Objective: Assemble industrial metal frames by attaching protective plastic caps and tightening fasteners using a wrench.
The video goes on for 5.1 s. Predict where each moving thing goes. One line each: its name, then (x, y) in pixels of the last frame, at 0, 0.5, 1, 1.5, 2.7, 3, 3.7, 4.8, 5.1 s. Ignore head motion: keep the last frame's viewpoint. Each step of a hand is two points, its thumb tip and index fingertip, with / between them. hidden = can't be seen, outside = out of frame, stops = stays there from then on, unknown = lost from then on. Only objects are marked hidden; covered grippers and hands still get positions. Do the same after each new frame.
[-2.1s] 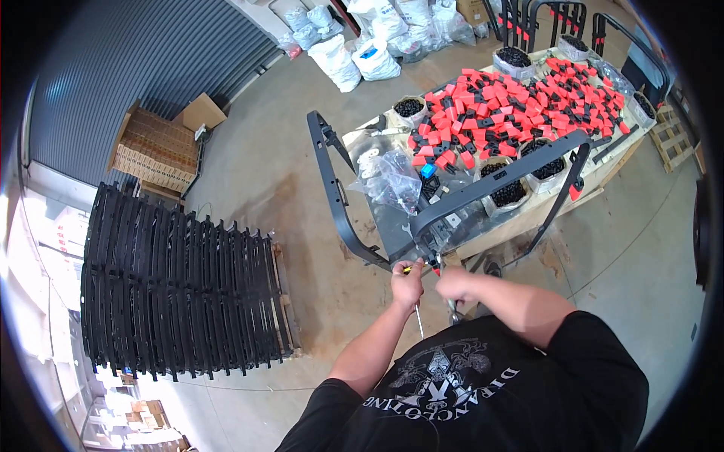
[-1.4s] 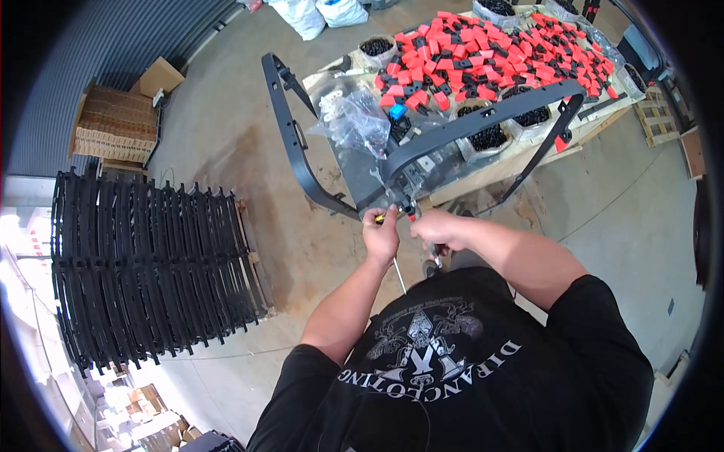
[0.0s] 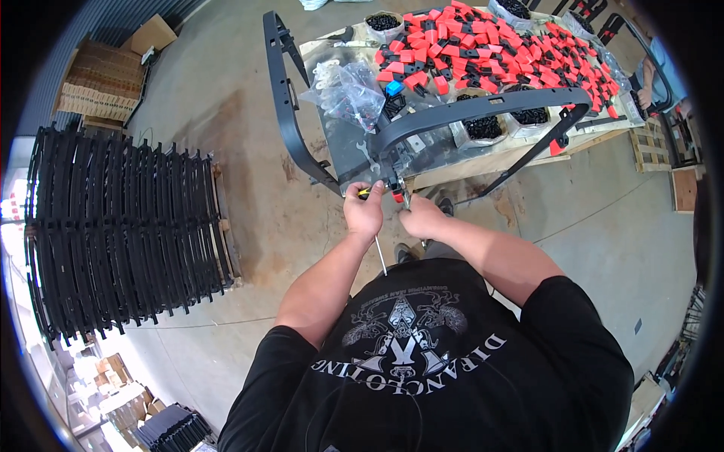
silver ratchet wrench: (413, 215) (411, 215) (412, 211) (452, 189) (531, 167) (532, 176) (561, 172) (545, 172) (555, 170)
yellow and black T-handle socket wrench: (370, 215) (367, 216) (371, 205) (371, 211) (554, 174) (583, 157) (563, 146) (565, 156) (571, 155)
left hand: (378, 184)/(370, 190) (380, 185)/(368, 188) (391, 214)/(381, 214) (390, 191)/(380, 197) (541, 169)/(538, 165) (540, 161)/(529, 148) (568, 154)/(562, 151) (551, 171)/(541, 170) (563, 170)/(561, 175)
right hand: (404, 213)/(413, 207) (407, 229)/(413, 214) (411, 222)/(416, 213) (442, 201)/(444, 201) (552, 181)/(544, 176) (579, 152)/(574, 153) (568, 131)/(557, 139) (563, 132)/(557, 146) (561, 138)/(561, 145)

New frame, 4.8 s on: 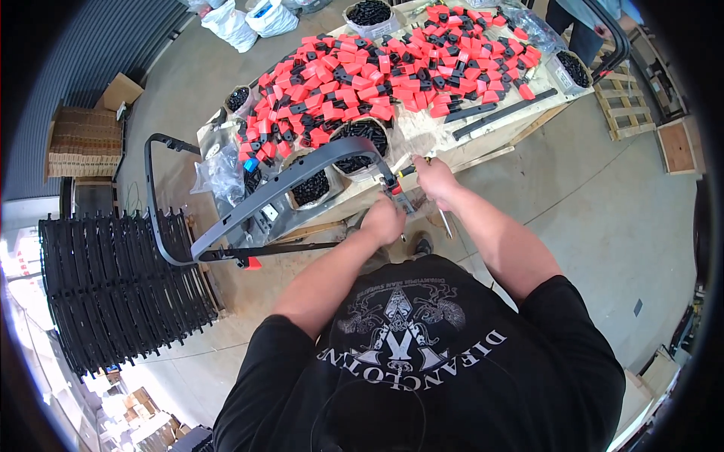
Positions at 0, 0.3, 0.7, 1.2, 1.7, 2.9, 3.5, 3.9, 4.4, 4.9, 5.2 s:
silver ratchet wrench: (395, 212) (395, 211) (397, 212) (397, 208) (397, 211) (399, 214) (393, 205) (372, 216) (296, 232) (271, 198) (271, 198)
yellow and black T-handle socket wrench: (428, 183) (431, 182) (432, 182) (432, 181) (429, 179) (431, 180) (424, 176) (421, 175) (457, 185) (339, 245) (292, 210)
left hand: (401, 210)/(392, 209) (406, 210)/(407, 214) (408, 214)/(408, 217) (408, 205)/(412, 205) (408, 213)/(404, 216) (404, 207)/(395, 208) (408, 210)/(392, 204) (384, 212)/(379, 215) (309, 227)/(304, 223) (304, 259)/(299, 253) (289, 303)/(289, 300)
right hand: (415, 159)/(422, 172) (406, 169)/(421, 171) (406, 169)/(420, 171) (405, 171)/(422, 171) (406, 170)/(423, 169) (404, 173)/(424, 170) (416, 203)/(430, 194) (408, 181)/(416, 156) (442, 182)/(453, 163) (342, 249)/(348, 250) (299, 222)/(302, 228)

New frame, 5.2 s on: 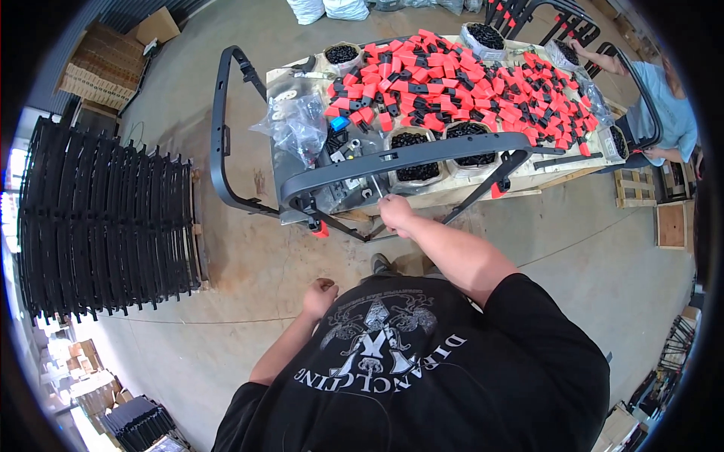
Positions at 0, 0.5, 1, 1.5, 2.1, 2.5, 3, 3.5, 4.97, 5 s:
black metal frame with red latches: (402, 158) (402, 158) (416, 160) (422, 167) (419, 166) (414, 166) (413, 174) (413, 179) (418, 175) (417, 175)
yellow and black T-handle socket wrench: (377, 184) (378, 164) stops
left hand: (335, 287)/(331, 284) (329, 249)/(322, 245) (321, 217)/(309, 220) (320, 229)/(314, 233) (329, 232)/(321, 237) (324, 226)/(320, 235) (325, 228)/(320, 238) (330, 236)/(314, 231) (329, 227)/(323, 216) (328, 227)/(322, 217)
right hand: (378, 199)/(378, 207) (419, 219)/(430, 214) (488, 183)/(504, 180) (489, 199)/(500, 195) (503, 190)/(500, 199) (508, 188)/(503, 199) (503, 188)/(510, 201) (499, 201)/(507, 202) (484, 184)/(500, 180) (483, 184)/(498, 179)

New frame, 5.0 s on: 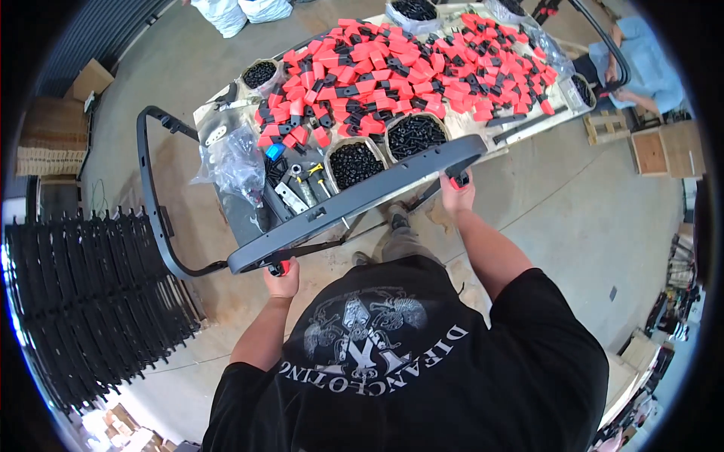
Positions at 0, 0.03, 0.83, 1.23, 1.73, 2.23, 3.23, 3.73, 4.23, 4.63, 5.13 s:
black metal frame with red latches: (364, 194) (363, 194) (332, 209) stops
small red and black plastic insert: hidden hidden hidden hidden hidden hidden (237, 178) (283, 212) (315, 196) (319, 197) (319, 199)
left hand: (295, 260)/(286, 251) (294, 261)/(285, 252) (265, 278)/(257, 268) (220, 168)/(221, 160) (233, 160)/(238, 159) (257, 157)/(246, 157) (223, 195)/(219, 183) (281, 238)/(273, 223) (311, 220)/(305, 207) (318, 221)/(313, 209) (314, 224)/(308, 215)
right hand: (441, 176)/(457, 166) (439, 176)/(455, 165) (299, 116)/(308, 109) (314, 140)/(321, 132) (309, 141)/(312, 135) (312, 146)/(317, 139) (323, 132)/(330, 126) (324, 127)/(331, 120) stops

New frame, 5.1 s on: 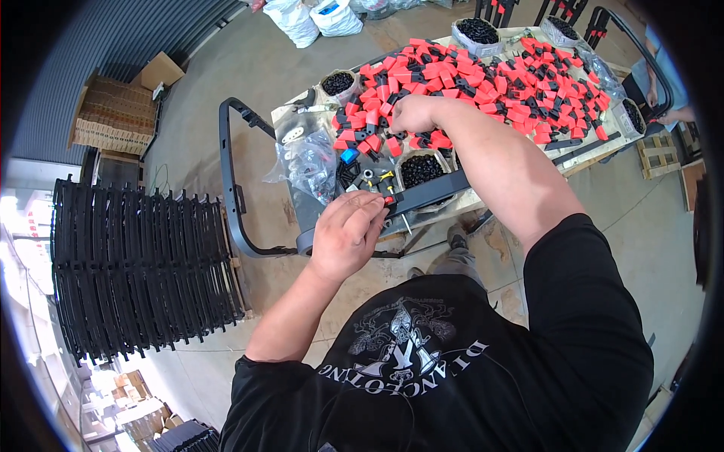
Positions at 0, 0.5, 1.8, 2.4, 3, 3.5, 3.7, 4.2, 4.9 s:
black metal frame with red latches: (409, 199) (409, 199) (409, 199) (409, 199) (409, 199) (544, 211) (562, 211) (628, 188) (633, 112)
small red and black plastic insert: (388, 201) hidden (389, 197) (392, 194) (397, 236) (489, 216) (489, 216) (489, 216) hidden
left hand: (383, 214)/(380, 203) (424, 183)/(417, 149) (381, 195)/(377, 204) (383, 204)/(380, 205) (407, 248)/(399, 237) (475, 257)/(456, 256) (491, 255)/(479, 256) (569, 209)/(562, 208) (603, 132)/(596, 128)
right hand: (393, 134)/(401, 132) (392, 133)/(400, 127) (396, 127)/(404, 122) (401, 125)/(415, 122) (429, 174)/(436, 169) (548, 99)/(544, 90) (615, 142)/(610, 139) (666, 158)/(657, 165) (550, 334)/(549, 339)

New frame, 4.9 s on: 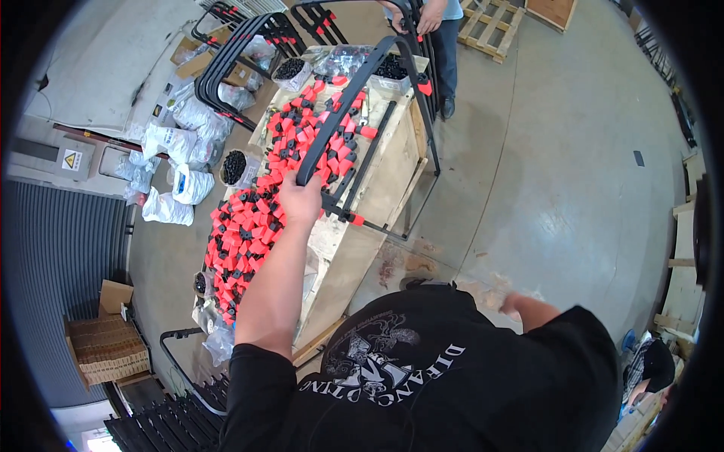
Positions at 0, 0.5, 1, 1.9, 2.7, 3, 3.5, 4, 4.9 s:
black metal frame with red latches: (343, 104) (326, 137) stops
plain black metal frame: (181, 373) (181, 373) (191, 373) (246, 427) (322, 394) (308, 381) (249, 333) (253, 331) (264, 337)
left hand: (323, 175)/(317, 178) (305, 242)/(290, 235) (210, 392)/(203, 397) (279, 406)/(284, 406) (264, 448)/(276, 449) (254, 430)/(266, 433) (221, 384)/(229, 385) (222, 383)/(230, 385) (351, 425)/(350, 425)
right hand: (495, 308)/(502, 309) (466, 231)/(468, 231) (396, 297)/(403, 293) (329, 367)/(322, 355) (368, 333)/(364, 327) (343, 332)/(341, 325) (273, 285)/(271, 281) (273, 284)/(271, 279) (297, 270)/(290, 263)

